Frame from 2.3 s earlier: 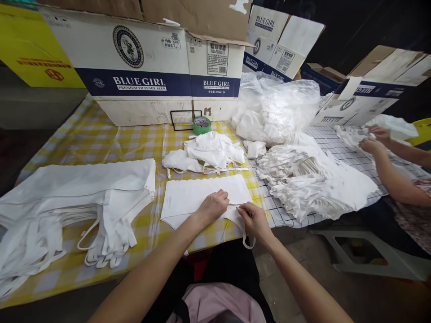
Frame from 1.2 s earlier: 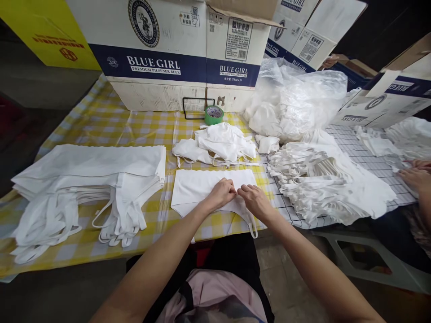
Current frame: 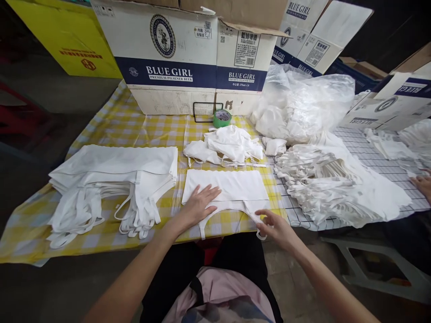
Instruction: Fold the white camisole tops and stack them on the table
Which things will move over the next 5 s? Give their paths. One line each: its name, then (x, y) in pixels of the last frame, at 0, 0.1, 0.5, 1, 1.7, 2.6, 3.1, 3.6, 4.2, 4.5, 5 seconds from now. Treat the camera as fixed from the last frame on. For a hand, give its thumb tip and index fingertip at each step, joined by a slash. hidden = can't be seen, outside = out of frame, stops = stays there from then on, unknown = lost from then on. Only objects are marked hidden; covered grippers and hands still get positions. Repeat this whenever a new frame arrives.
white camisole top: (226, 189) (226, 189) (225, 190) (223, 195) (223, 199) (224, 198) (225, 196) (223, 194) (222, 192) stops
left hand: (215, 207)/(222, 192) (202, 212)/(209, 196) (193, 218)/(202, 204) (198, 269)/(204, 257) (181, 289)/(191, 303) (199, 253)/(200, 265) (209, 248)/(210, 265) (213, 222)/(216, 224) (208, 214)/(212, 204) (208, 203)/(212, 205) (211, 198)/(211, 200)
right hand: (258, 222)/(255, 216) (263, 235)/(259, 230) (217, 258)/(215, 241) (213, 278)/(203, 285) (201, 261)/(196, 268) (214, 250)/(207, 244) (214, 250)/(205, 246) (217, 222)/(212, 223) (219, 208)/(218, 209) (216, 200)/(216, 202) (211, 196)/(212, 196)

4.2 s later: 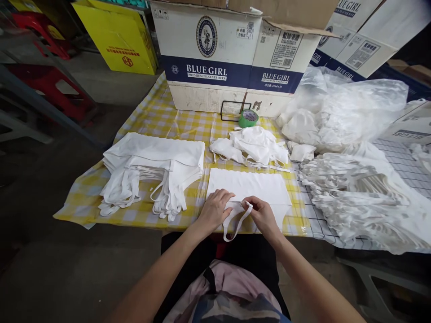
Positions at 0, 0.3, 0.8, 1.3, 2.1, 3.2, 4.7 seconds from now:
white camisole top: (248, 189) (247, 186) (248, 187) (248, 188) (247, 191) (264, 182) (172, 206)
left hand: (232, 207)/(236, 199) (232, 198)/(235, 200) (234, 193)/(234, 195) (234, 193)/(234, 195) (214, 177)/(205, 172) unknown
right hand: (244, 204)/(242, 205) (241, 196)/(239, 198) (236, 192)/(235, 192) (243, 194)/(235, 193) (293, 184)/(290, 184) (324, 195)/(323, 191) (261, 195)/(260, 199)

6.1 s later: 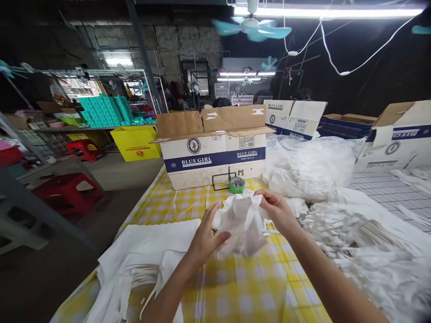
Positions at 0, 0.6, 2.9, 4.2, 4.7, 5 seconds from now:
white camisole top: (241, 224) (264, 281) outside (244, 300) (274, 308) outside
left hand: (228, 232)/(221, 205) (244, 250)/(242, 252) outside (237, 248)/(240, 244) (259, 265)/(258, 237) (292, 288)/(280, 292)
right hand: (255, 199)/(252, 201) (252, 229)/(257, 238) (257, 204)/(251, 201) (269, 271)/(253, 278) (279, 273)/(277, 274) (297, 293)/(283, 284)

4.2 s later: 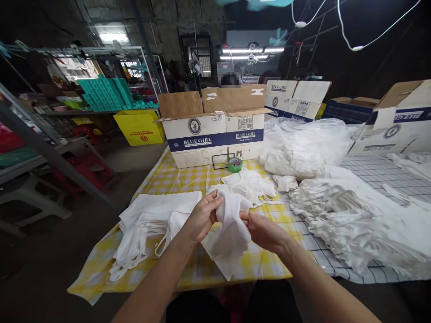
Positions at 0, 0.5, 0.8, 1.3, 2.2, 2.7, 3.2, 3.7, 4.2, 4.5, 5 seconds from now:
white camisole top: (229, 233) (249, 235) (252, 245) (251, 227) (246, 214) (251, 206) (263, 280) (244, 242) (244, 231) (245, 231) (245, 237)
left hand: (224, 197)/(227, 196) (237, 201)/(240, 187) (256, 209)/(250, 216) (207, 202)/(208, 198) (189, 186)/(188, 190) (181, 177)/(178, 181) (182, 213)/(178, 218) (219, 217)/(217, 222) (218, 211)/(219, 210) (217, 222)/(216, 209) (212, 237)/(210, 226)
right hand: (248, 214)/(236, 220) (250, 205)/(250, 209) (258, 212)/(253, 213) (321, 210)/(323, 219) (339, 198)/(329, 205) (358, 201)/(358, 207) outside (277, 222)/(278, 224) (273, 210)/(272, 211) (281, 211)/(279, 208) (288, 233)/(292, 240)

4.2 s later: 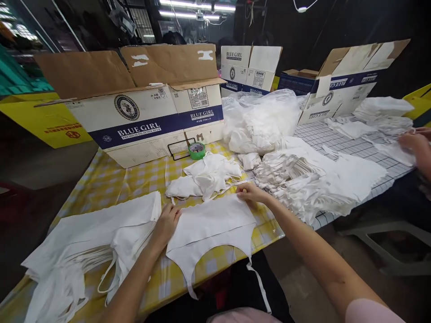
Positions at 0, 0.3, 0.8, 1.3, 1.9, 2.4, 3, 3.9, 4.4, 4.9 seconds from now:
left hand: (181, 212)/(182, 211) (180, 227)/(177, 213) (176, 246)/(173, 233) (192, 238)/(188, 220) (201, 243)/(202, 223) (222, 246)/(227, 228) (178, 218)/(179, 214) (180, 221)/(180, 219) (181, 223)/(179, 224) (179, 224)/(176, 223)
right hand: (239, 195)/(239, 196) (247, 193)/(245, 191) (255, 213)/(259, 219) (244, 209)/(242, 196) (243, 206)/(241, 195) (264, 254)/(262, 257) (264, 267)/(263, 267) (251, 223)/(245, 215) (233, 218)/(227, 215) (182, 220)/(180, 219)

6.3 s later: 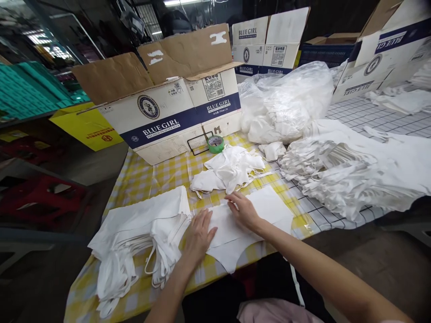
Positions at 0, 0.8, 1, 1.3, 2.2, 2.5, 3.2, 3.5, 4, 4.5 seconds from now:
left hand: (213, 226)/(213, 212) (231, 228)/(229, 209) (259, 225)/(259, 207) (276, 224)/(278, 207) unknown
right hand: (231, 203)/(226, 199) (307, 235)/(304, 242) (295, 257)/(290, 248) (297, 257)/(291, 264) outside outside (284, 249)/(286, 233) (293, 250)/(289, 250) (381, 317)/(374, 322) outside

